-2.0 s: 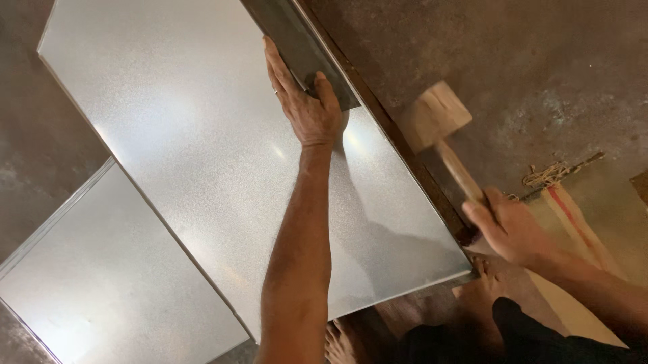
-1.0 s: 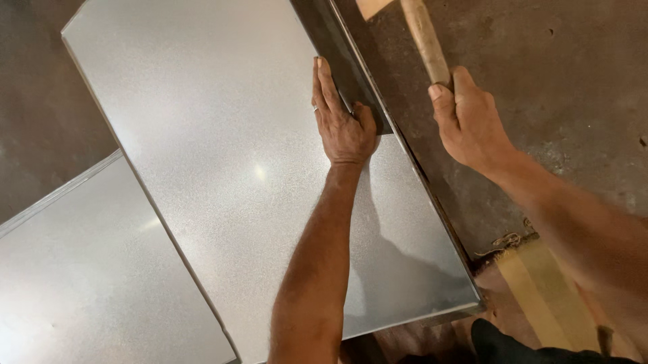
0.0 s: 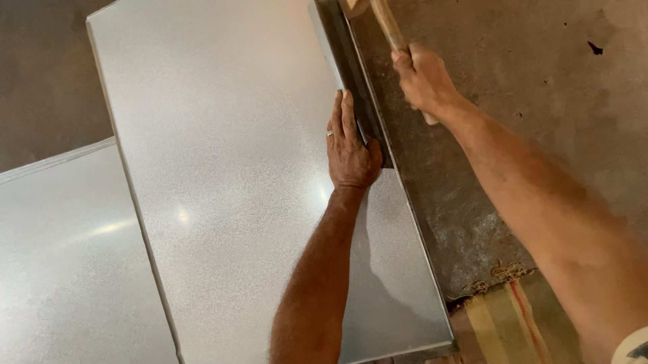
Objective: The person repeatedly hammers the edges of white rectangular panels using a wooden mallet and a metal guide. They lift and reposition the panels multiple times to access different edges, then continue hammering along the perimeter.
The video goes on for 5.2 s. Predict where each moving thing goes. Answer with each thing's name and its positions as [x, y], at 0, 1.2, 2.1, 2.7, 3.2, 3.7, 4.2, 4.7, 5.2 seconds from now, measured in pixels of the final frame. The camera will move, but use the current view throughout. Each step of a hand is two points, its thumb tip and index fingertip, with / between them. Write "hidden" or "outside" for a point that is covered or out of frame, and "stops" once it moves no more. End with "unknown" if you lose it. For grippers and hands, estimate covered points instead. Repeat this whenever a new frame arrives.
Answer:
wooden mallet: [383, 14] [401, 45] [413, 111] [430, 145] [489, 135] [427, 56] [379, 32] [401, 45] [376, 87]
dark metal angle guide: [354, 86] [356, 92] [363, 104] [366, 113] [366, 113] [357, 95] [353, 90] [321, 80] [332, 23]
left hand: [364, 142]/[345, 93] [365, 137]/[346, 92] [369, 124]/[347, 92] [369, 127]/[347, 96] [362, 132]/[346, 97] [363, 135]/[345, 90] [363, 134]/[345, 90] [341, 131]/[322, 90] [325, 60]/[316, 7]
right hand: [399, 56]/[400, 70] [420, 102]/[427, 108] [442, 167]/[456, 174] [468, 198]/[471, 205] [469, 198]/[470, 198] [440, 122]/[446, 131] [406, 58]/[412, 70] [384, 117]/[404, 122] [379, 134]/[387, 147]

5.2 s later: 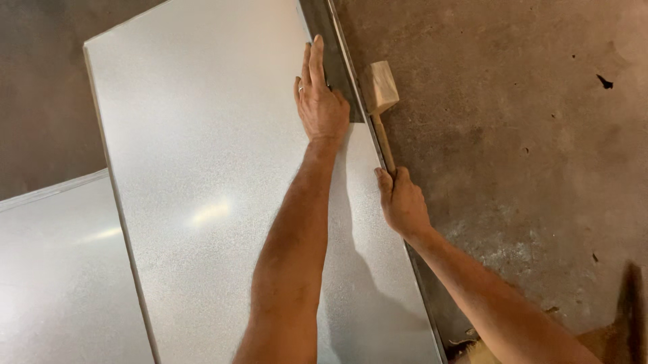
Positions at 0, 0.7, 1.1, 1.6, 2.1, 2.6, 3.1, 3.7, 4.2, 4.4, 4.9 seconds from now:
wooden mallet: [379, 121] [384, 110] outside outside outside outside outside [402, 18] [483, 230] [514, 340] [522, 358]
dark metal angle guide: [333, 56] [325, 35] [323, 35] [325, 36] [324, 35] [325, 37] [327, 39] [329, 49] [317, 67] [307, 115] outside
left hand: [326, 91]/[317, 41] [360, 87]/[310, 54] [357, 86]/[309, 54] [358, 83]/[311, 56] [359, 83]/[312, 54] [360, 83]/[312, 54] [360, 84]/[312, 54] [332, 81]/[304, 52] [313, 103]/[298, 73] [294, 173]/[284, 148] outside
right hand: [381, 171]/[389, 182] [391, 157]/[390, 172] [384, 50]/[381, 62] outside/[366, 0] outside outside [381, 26]/[382, 32] [410, 44]/[399, 60] [518, 281]/[526, 308] [527, 360]/outside [478, 363]/[479, 339]

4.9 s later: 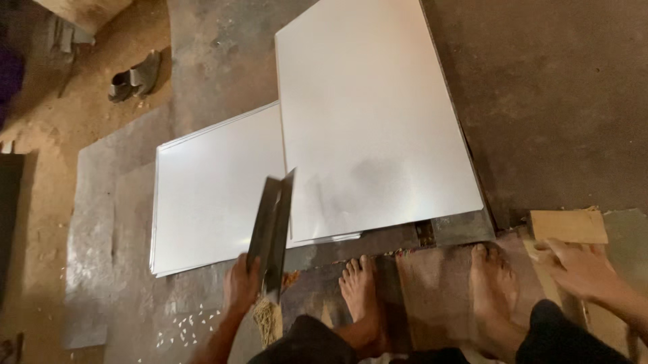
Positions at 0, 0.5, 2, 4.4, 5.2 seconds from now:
wooden mallet: [572, 241] [572, 241] [572, 241] [572, 241] [540, 263]
dark metal angle guide: [270, 238] [244, 344] hidden [231, 353] [419, 172]
silvery-white rectangular metal panel: [367, 121] [367, 121] [451, 131] [338, 167] [338, 167]
left hand: [255, 258]/[254, 263] [259, 328]/[251, 315] [404, 233]/[404, 224] [360, 301]/[340, 283] [413, 157]/[395, 138]
right hand: [535, 257]/[544, 247] [485, 291]/[487, 278] [516, 243]/[523, 250] unknown

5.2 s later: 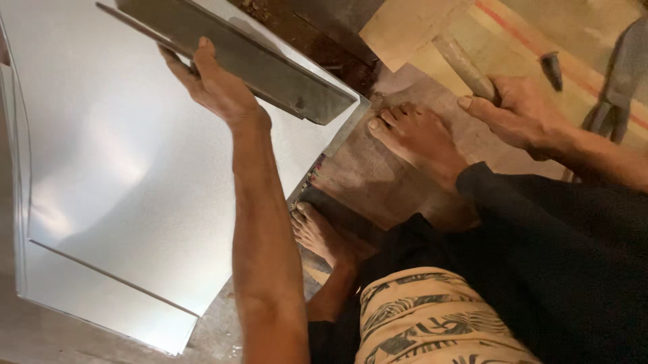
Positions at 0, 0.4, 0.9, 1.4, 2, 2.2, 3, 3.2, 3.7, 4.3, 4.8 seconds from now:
wooden mallet: [446, 45] [416, 64] [412, 51] [403, 64] [375, 20] [333, 20] outside outside outside [418, 21] [481, 32]
dark metal angle guide: [233, 59] [232, 54] [239, 58] [241, 56] [248, 51] [241, 43] [235, 6] outside outside [265, 10] [285, 11]
left hand: [200, 51]/[154, 44] [205, 44]/[166, 27] [195, 43]/[162, 27] [193, 41]/[162, 25] [195, 33]/[166, 17] [198, 31]/[170, 17] [171, 8]/outside outside outside outside outside/[245, 4]
right hand: [463, 103]/[486, 112] [450, 114]/[462, 135] [442, 108]/[454, 118] [447, 112]/[462, 102] [420, 89]/[434, 82] [399, 72]/[416, 67] [328, 3]/outside [338, 2]/outside [419, 22]/[442, 2] [490, 53]/[517, 32] [507, 70]/[532, 39]

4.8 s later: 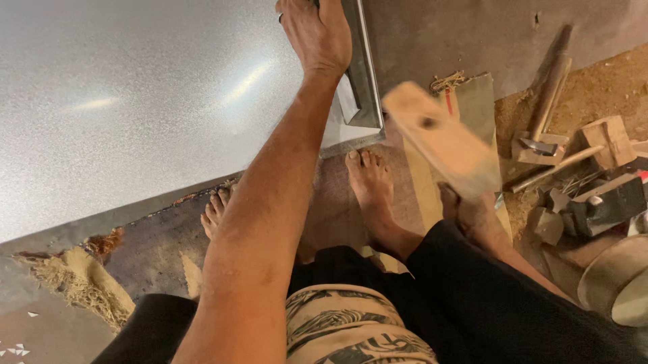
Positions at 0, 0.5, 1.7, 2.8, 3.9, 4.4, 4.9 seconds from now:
wooden mallet: [446, 152] [502, 52] [353, 40] outside outside outside outside
dark metal angle guide: [352, 38] [341, 10] outside outside outside outside outside
left hand: outside/[325, 5] [345, 4]/outside outside outside outside outside outside
right hand: [438, 182]/[456, 174] [444, 125]/[437, 149] [362, 100]/[374, 105] outside outside outside outside

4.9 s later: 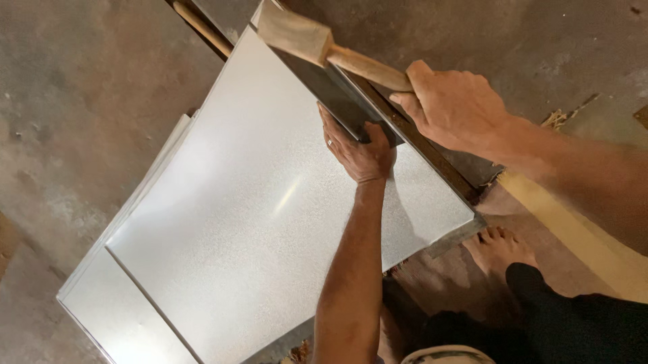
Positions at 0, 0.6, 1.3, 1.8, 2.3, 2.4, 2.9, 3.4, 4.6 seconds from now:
wooden mallet: [339, 57] [405, 92] [478, 71] [516, 132] stops
dark metal angle guide: [326, 83] [325, 81] [323, 85] [237, 275] outside outside stops
silvery-white rectangular metal panel: [278, 197] [278, 197] [278, 197] [278, 197] [289, 221] [296, 205] [268, 159] [275, 139] [294, 157]
left hand: [369, 124]/[321, 102] [365, 131]/[319, 105] [300, 97]/[288, 87] [217, 275]/[203, 262] outside outside [262, 289]/[272, 283] [347, 251]/[356, 254] [302, 334]/[305, 335]
right hand: [399, 100]/[424, 94] [456, 148]/[481, 148] [463, 144]/[472, 153] [548, 210]/[569, 210] [408, 264]/[394, 252] [408, 245]/[395, 243] [454, 188]/[458, 174] [449, 191]/[457, 161] [472, 182]/[472, 168]

